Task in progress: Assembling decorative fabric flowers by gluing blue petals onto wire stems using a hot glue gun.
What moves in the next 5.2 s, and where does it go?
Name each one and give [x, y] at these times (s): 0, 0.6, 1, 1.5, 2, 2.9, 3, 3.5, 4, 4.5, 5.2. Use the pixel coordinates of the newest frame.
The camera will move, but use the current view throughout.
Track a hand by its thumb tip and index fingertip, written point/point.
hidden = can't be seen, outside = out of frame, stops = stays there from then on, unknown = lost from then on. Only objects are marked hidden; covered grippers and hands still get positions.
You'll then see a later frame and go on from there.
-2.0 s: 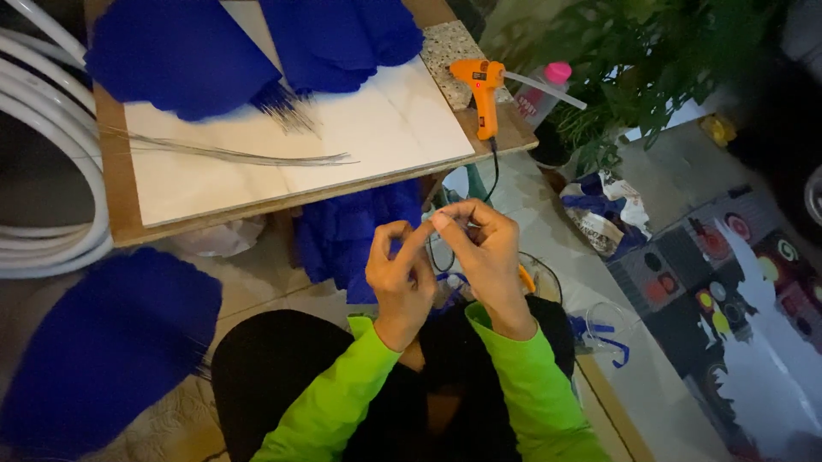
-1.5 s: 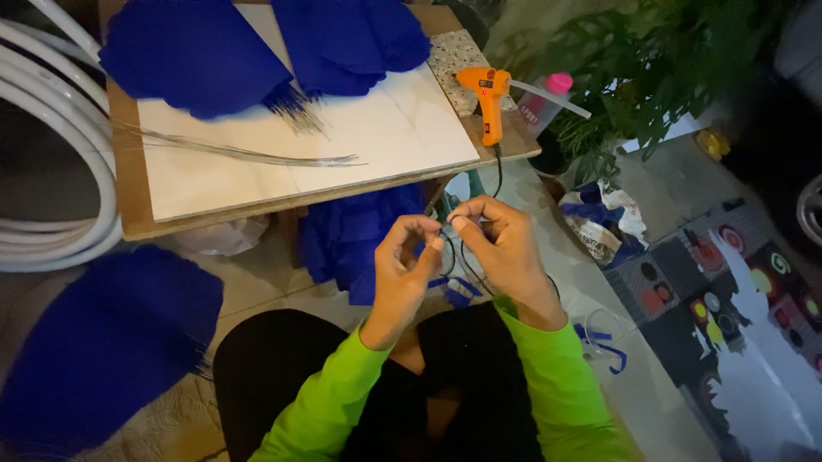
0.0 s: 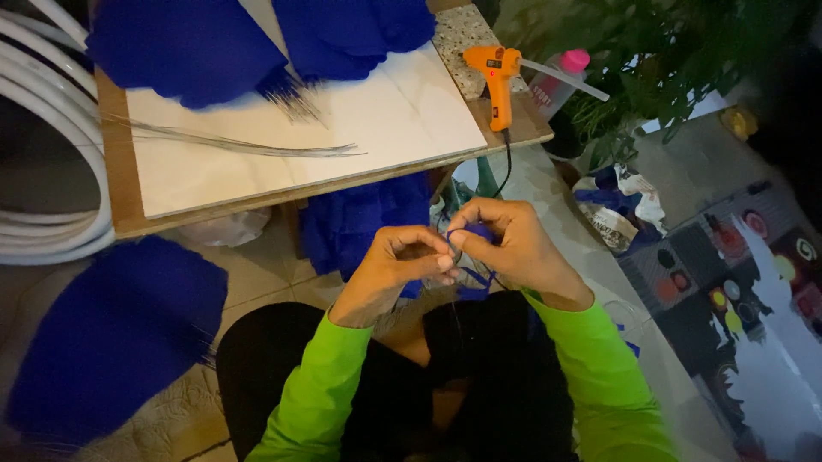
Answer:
wire stem with blue fabric strip: [448, 248] [445, 250] [443, 239] [444, 257] [443, 240] [441, 236] [440, 235] [437, 232] [433, 267] [434, 266] [438, 254]
left hand: [448, 277]/[447, 273] [450, 265]/[440, 258] [448, 250]/[441, 244] [445, 276]/[441, 271] [447, 257]/[440, 248] [446, 257]/[444, 248] [440, 255]/[440, 248] [431, 236]/[432, 217] [429, 262]/[429, 258] [431, 256]/[432, 257] [432, 245]/[439, 241]
right hand: [451, 243]/[447, 244] [447, 238]/[446, 239] [449, 232]/[445, 229] [439, 250]/[441, 250] [448, 235]/[444, 230] [449, 232]/[437, 225] [449, 232]/[436, 223] [440, 232]/[438, 236] [433, 275]/[448, 287] [442, 265]/[445, 272] [443, 262]/[446, 267]

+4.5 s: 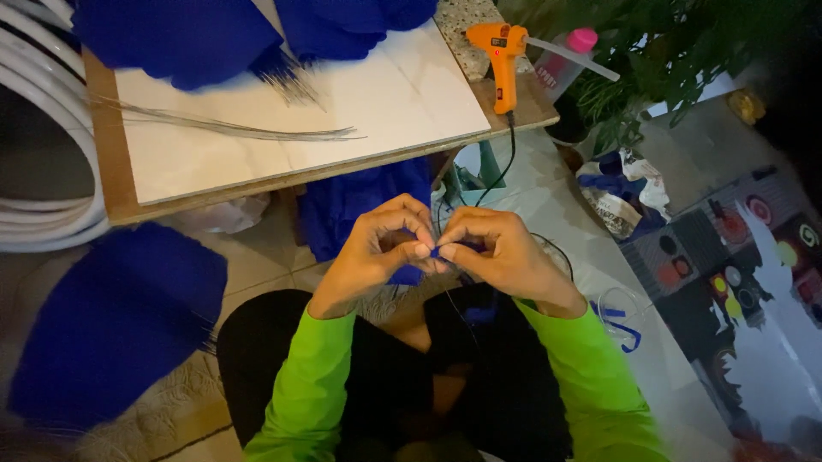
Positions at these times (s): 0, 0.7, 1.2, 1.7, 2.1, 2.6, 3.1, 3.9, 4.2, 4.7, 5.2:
wire stem with blue fabric strip: [435, 253] [440, 241] [443, 255] [444, 232] [445, 241] [444, 231] [447, 241] [444, 235] stops
left hand: [432, 242]/[433, 243] [434, 231]/[441, 227] [442, 248]/[444, 244] [437, 218]/[435, 217] [440, 232]/[444, 226] [440, 217]/[438, 215] [442, 229]/[443, 228] [441, 225]/[443, 224] [438, 217]/[438, 218] [444, 229]/[448, 229] [444, 222]/[438, 216]
right hand: [443, 252]/[447, 259] [444, 248]/[447, 253] [447, 251]/[452, 264] [445, 236]/[448, 231] [446, 245]/[448, 253] [443, 238]/[447, 234] [446, 242]/[446, 249] [440, 240]/[445, 248] [448, 238]/[447, 236] [443, 245]/[451, 250] [452, 240]/[452, 232]

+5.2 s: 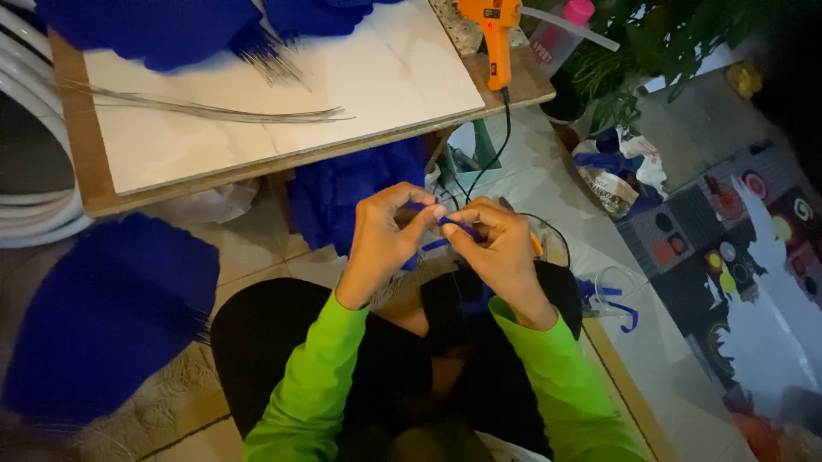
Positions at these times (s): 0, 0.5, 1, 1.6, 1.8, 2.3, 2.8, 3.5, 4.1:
orange hot glue gun: [495, 23] [495, 23] [495, 23] [537, 115] [535, 159] [474, 238] [458, 240] stops
wire stem with blue fabric strip: [443, 221] [440, 217] [398, 198] [387, 198] [383, 199] [380, 202] [387, 207] stops
left hand: [440, 210]/[434, 204] [436, 209]/[437, 203] [390, 184]/[390, 184] [374, 182]/[374, 179] [371, 180]/[369, 180] [370, 185]/[370, 181] [379, 192]/[376, 187] stops
right hand: [448, 228]/[448, 220] [445, 224]/[446, 224] [504, 84]/[540, 62] [527, 138]/[513, 128] [539, 177]/[506, 178] [466, 254]/[471, 269] [457, 259]/[481, 267] [457, 263]/[479, 259] [453, 264]/[478, 268]

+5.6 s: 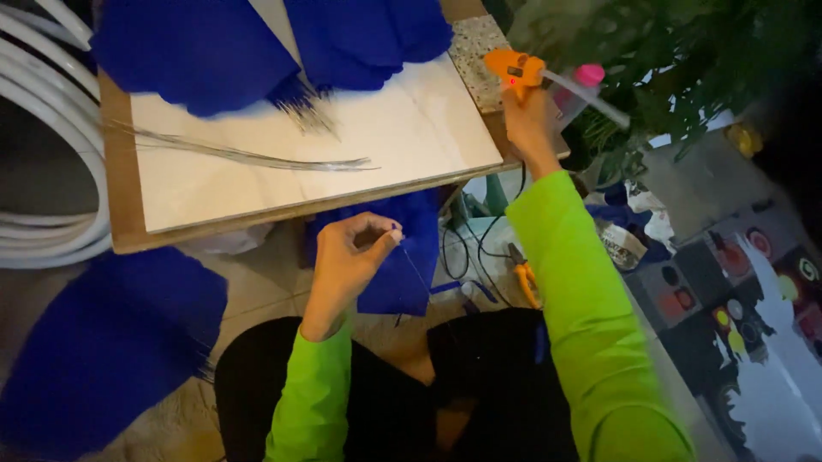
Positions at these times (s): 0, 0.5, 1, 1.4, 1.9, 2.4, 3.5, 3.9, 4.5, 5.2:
orange hot glue gun: [518, 72] [503, 83] stops
wire stem with blue fabric strip: [405, 249] [406, 251] [414, 247] [417, 245] [418, 247] [427, 245] [425, 245] [432, 248] [430, 246] [426, 242]
left hand: [396, 238]/[396, 232] [397, 234]/[399, 236] [397, 233]/[399, 233] [404, 230]/[404, 230] [413, 228]/[408, 224] [416, 226]/[409, 232] [422, 226]/[414, 228] [427, 239]/[422, 241] [422, 224]/[419, 236] [423, 230]/[414, 239]
right hand: [510, 93]/[515, 97] [459, 213]/[439, 200] [420, 242]/[416, 244] [429, 243]/[419, 242] [428, 247]/[423, 248] [432, 246]/[425, 252] [429, 253]/[427, 247] [439, 250]/[429, 261] [439, 248]/[432, 251] [440, 248]/[419, 238]

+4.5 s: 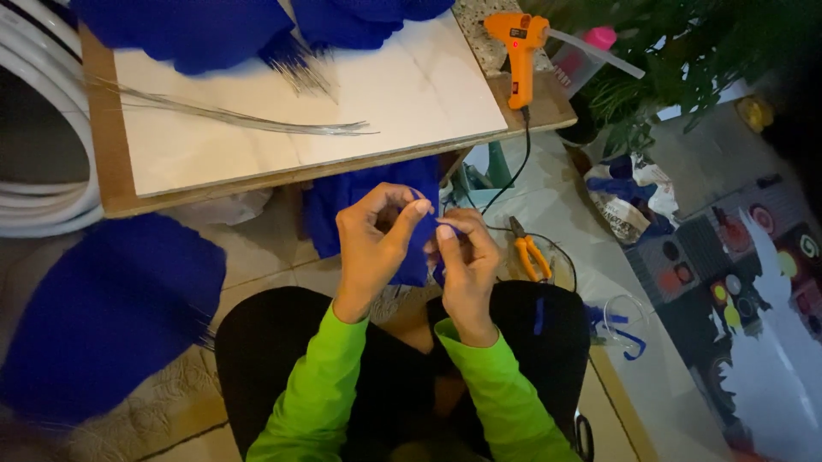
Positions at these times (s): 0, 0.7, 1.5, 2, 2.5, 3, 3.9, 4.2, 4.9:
wire stem with blue fabric strip: [433, 219] [428, 215] [439, 218] [440, 221] [444, 218] [442, 221] [442, 219] [439, 221] [401, 199]
left hand: [425, 195]/[421, 208] [425, 202]/[416, 211] [434, 204]/[429, 213] [429, 208]/[422, 217] [431, 203]/[436, 207] [432, 210]/[431, 213] [433, 210]/[429, 209] [432, 211]/[428, 210] [392, 191]/[387, 192]
right hand: [442, 221]/[434, 225] [443, 222]/[422, 211] [446, 227]/[442, 234] [450, 227]/[444, 229] [449, 222]/[449, 222] [451, 223]/[445, 224] [444, 224]/[440, 226] [447, 223]/[445, 224] [532, 150]/[549, 130]

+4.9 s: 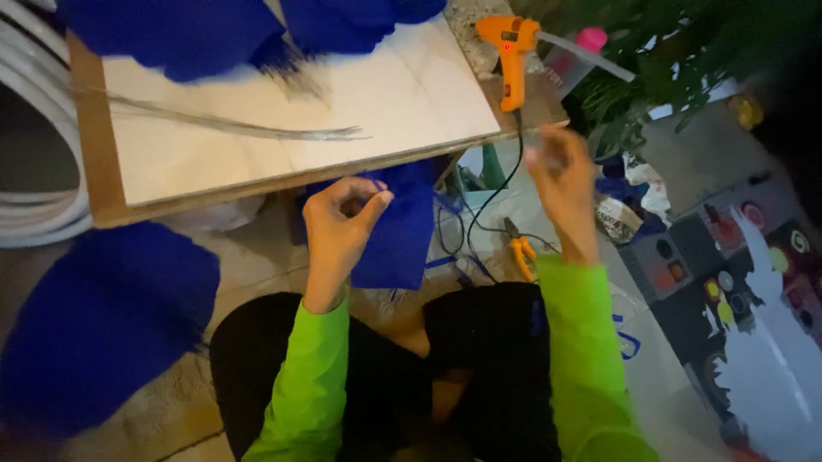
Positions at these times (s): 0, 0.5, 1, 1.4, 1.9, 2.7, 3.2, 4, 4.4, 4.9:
orange hot glue gun: [511, 45] [535, 56] [509, 234] [464, 251] [463, 252] [467, 254] [469, 257] [469, 259] [493, 242] [589, 84]
right hand: [524, 153]/[540, 134] [515, 74]/[524, 72] [502, 259]/[501, 233] [459, 265]/[452, 273] [461, 266]/[461, 279] [463, 269]/[474, 274] [462, 276]/[480, 270] [459, 274]/[478, 265] [513, 246]/[485, 256] [590, 99]/[588, 81]

